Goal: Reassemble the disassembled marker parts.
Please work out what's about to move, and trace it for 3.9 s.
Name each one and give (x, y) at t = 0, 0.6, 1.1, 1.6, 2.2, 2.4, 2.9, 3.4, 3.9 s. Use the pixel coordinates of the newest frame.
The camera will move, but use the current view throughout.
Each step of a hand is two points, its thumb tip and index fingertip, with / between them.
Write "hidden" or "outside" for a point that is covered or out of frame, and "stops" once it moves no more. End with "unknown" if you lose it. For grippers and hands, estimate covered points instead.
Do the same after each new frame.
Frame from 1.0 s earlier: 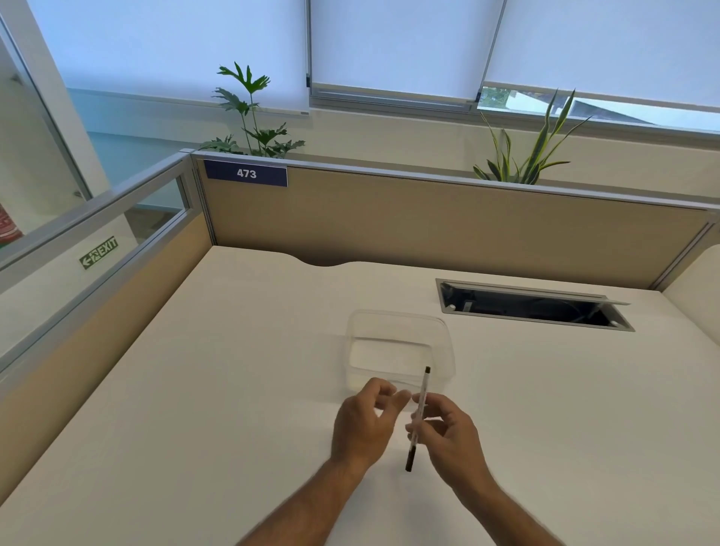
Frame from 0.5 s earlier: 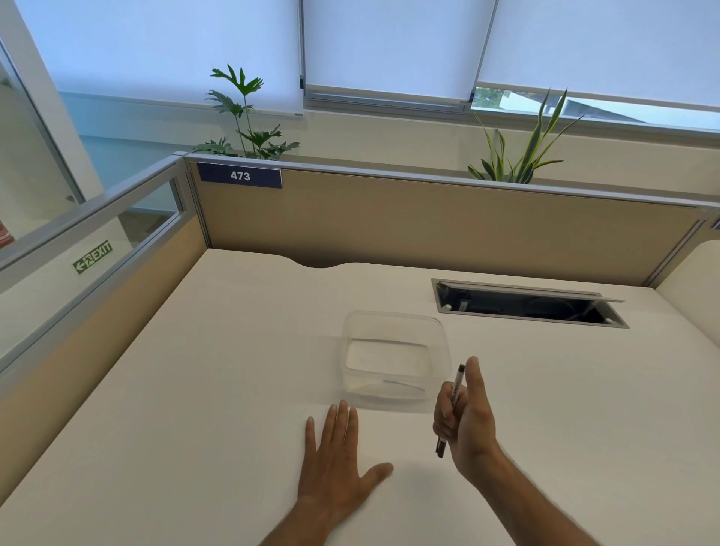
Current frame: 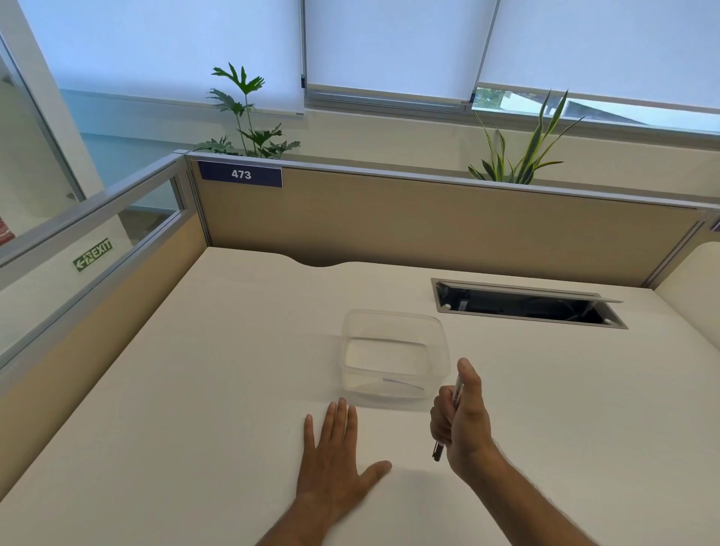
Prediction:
white marker pen with black cap: (449, 417) (441, 407) (436, 428) (431, 448) (422, 456) (419, 455) (423, 456) (421, 461) (420, 461)
right hand: (458, 363)/(458, 417) (450, 370)/(425, 388) (438, 435)/(441, 430) (431, 462)/(435, 461) (426, 468)/(432, 482) (423, 472)/(431, 483) (434, 468)/(430, 475) (419, 472)/(424, 478) (418, 469)/(426, 483)

